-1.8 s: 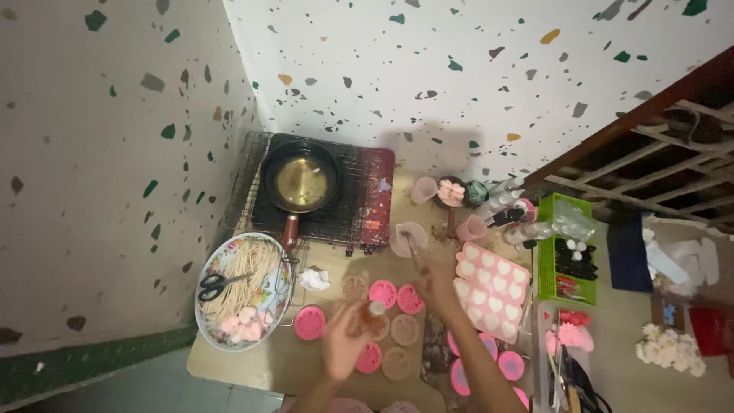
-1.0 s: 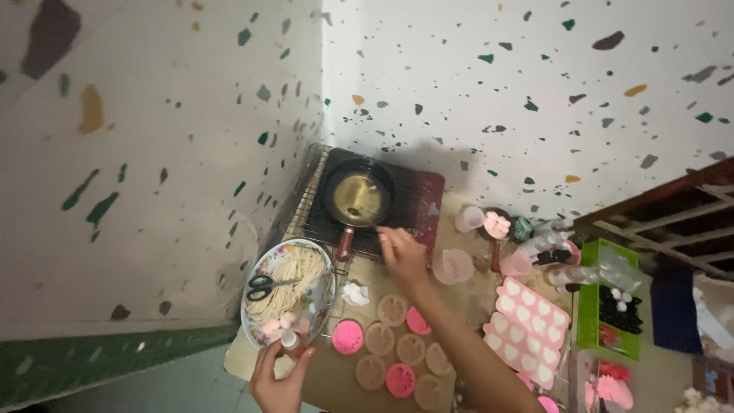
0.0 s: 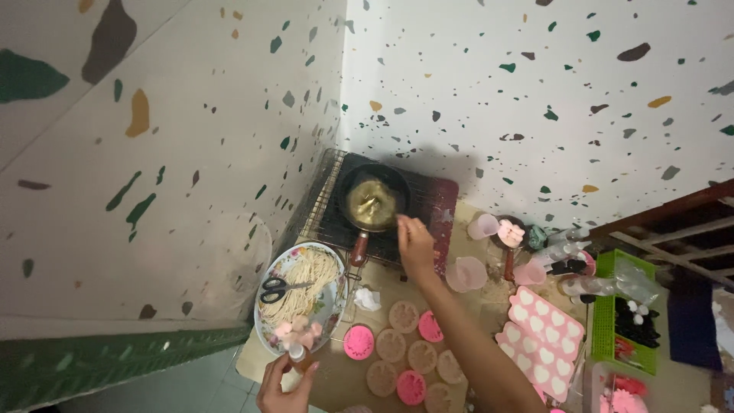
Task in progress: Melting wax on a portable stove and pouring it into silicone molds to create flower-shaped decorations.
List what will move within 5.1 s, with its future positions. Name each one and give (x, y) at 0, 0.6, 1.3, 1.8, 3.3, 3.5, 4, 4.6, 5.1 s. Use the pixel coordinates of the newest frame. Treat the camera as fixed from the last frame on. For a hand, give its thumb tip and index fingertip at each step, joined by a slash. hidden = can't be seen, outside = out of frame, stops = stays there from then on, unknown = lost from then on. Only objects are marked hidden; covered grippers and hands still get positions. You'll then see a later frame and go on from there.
long metal spoon: (385, 209) (370, 220) (369, 217) (400, 196) (390, 199) (397, 194) (372, 211) (379, 212) (401, 194)
right hand: (402, 223)/(399, 217) (383, 234)/(382, 227) (385, 232)/(383, 226) (415, 215)/(413, 208) (403, 215)/(402, 209) (413, 213)/(413, 206) (385, 224)/(385, 217) (392, 223)/(391, 217) (413, 210)/(413, 204)

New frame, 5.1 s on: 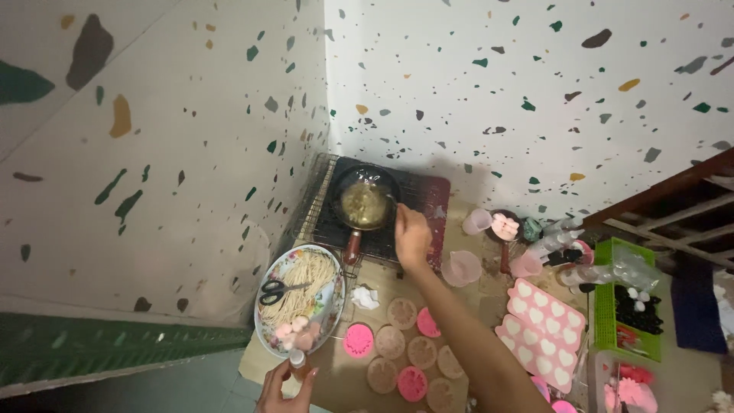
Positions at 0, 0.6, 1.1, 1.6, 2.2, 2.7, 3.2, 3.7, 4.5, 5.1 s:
long metal spoon: (388, 196) (354, 219) (389, 202) (368, 212) (370, 207) (383, 194) (357, 215) (380, 207) (395, 204) (379, 220)
right hand: (400, 211)/(400, 206) (369, 228)/(368, 222) (404, 216)/(404, 210) (380, 219)/(380, 217) (385, 211)/(382, 207) (399, 203)/(399, 199) (372, 220)/(373, 218) (396, 215)/(395, 210) (410, 213)/(410, 210) (395, 225)/(394, 222)

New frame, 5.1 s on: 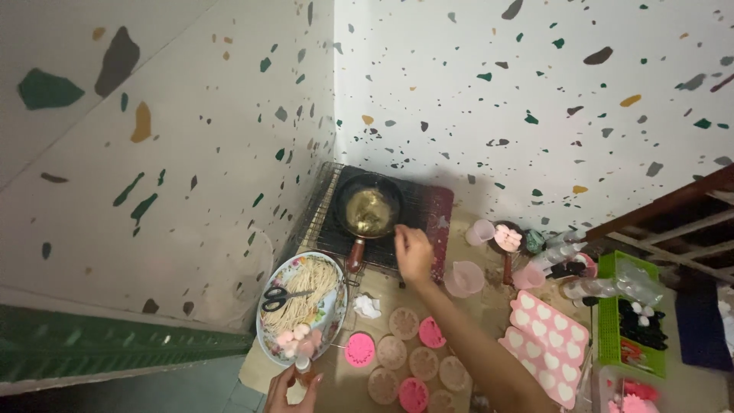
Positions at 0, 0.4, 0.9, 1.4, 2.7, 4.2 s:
long metal spoon: (384, 225) (392, 227) (398, 198) (373, 220) (398, 206) (391, 218)
right hand: (400, 231)/(398, 227) (407, 235)/(406, 231) (411, 209)/(412, 206) (389, 224)/(390, 220) (413, 219)/(412, 216) (405, 230)/(405, 225)

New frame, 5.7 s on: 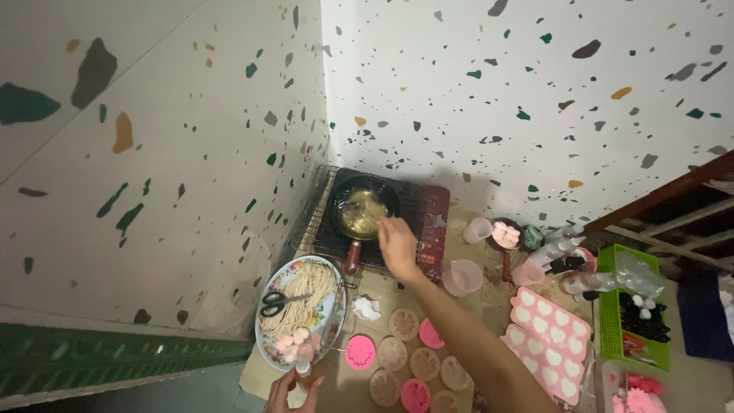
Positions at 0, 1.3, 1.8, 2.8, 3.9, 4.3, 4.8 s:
small bottle of amber liquid: (303, 374) (362, 340) (402, 304) (474, 372) (430, 307) (437, 281) (447, 275)
long metal spoon: (369, 212) (419, 225) (519, 278) (519, 278) (479, 280) (491, 290) (507, 288)
left hand: (319, 383)/(296, 369) (371, 349)/(353, 332) (411, 319)/(397, 302) (469, 385)/(471, 355) (438, 318)/(432, 298) (444, 290)/(436, 273) (448, 285)/(448, 267)
right hand: (380, 224)/(381, 219) (414, 253)/(413, 240) (519, 266)/(515, 269) (497, 385)/(501, 347) (481, 289)/(491, 277) (490, 312)/(487, 299) (543, 305)/(528, 302)

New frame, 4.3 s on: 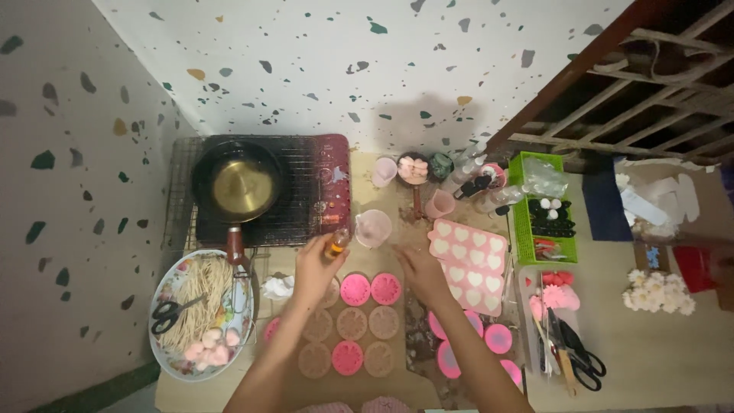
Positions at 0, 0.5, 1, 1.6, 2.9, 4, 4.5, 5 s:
small bottle of amber liquid: (336, 244) (350, 231) stops
long metal spoon: (388, 242) (410, 229) stops
left hand: (346, 252)/(333, 235) (353, 242)/(349, 223) stops
right hand: (399, 258)/(395, 245) (452, 233)/(439, 232) (448, 230)/(434, 231) (447, 230)/(433, 231) (439, 238)/(430, 236) (441, 229)/(431, 231) (441, 229)/(430, 231) (439, 236)/(431, 234)

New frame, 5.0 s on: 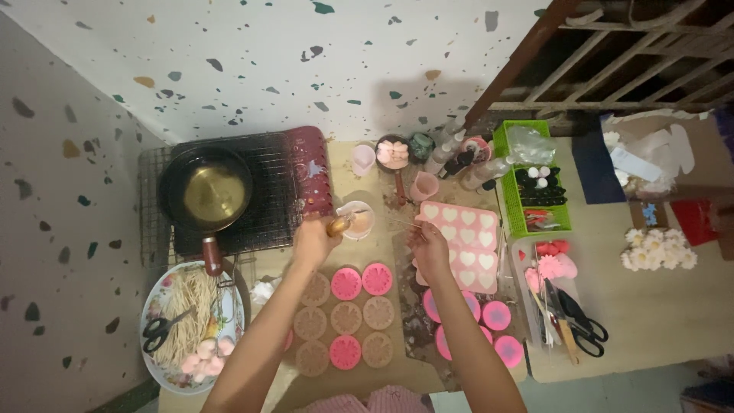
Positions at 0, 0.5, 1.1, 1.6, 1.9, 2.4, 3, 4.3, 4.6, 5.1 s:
small bottle of amber liquid: (337, 226) (337, 226) (338, 226) (337, 226) (338, 225) (337, 227) (337, 225) (369, 296) (367, 308) (324, 300)
long metal spoon: (390, 218) (386, 218) (388, 220) (388, 219) (387, 219) (383, 220) (371, 222) (359, 227) stops
left hand: (340, 237)/(337, 223) (339, 236)/(337, 223) (340, 242)/(335, 224) (339, 238)/(336, 222) (341, 237)/(337, 223) (339, 236)/(337, 221) (339, 236)/(336, 221) (365, 317)/(370, 306) (376, 334)/(374, 298) (337, 308)/(322, 284)
right hand: (426, 224)/(417, 222) (421, 217)/(413, 218) (423, 216)/(413, 218) (423, 215)/(415, 219) (419, 219)/(410, 221) (417, 222)/(410, 225) (393, 237)/(394, 219) (398, 289)/(385, 265) (396, 300)/(400, 291) (363, 263)/(361, 254)

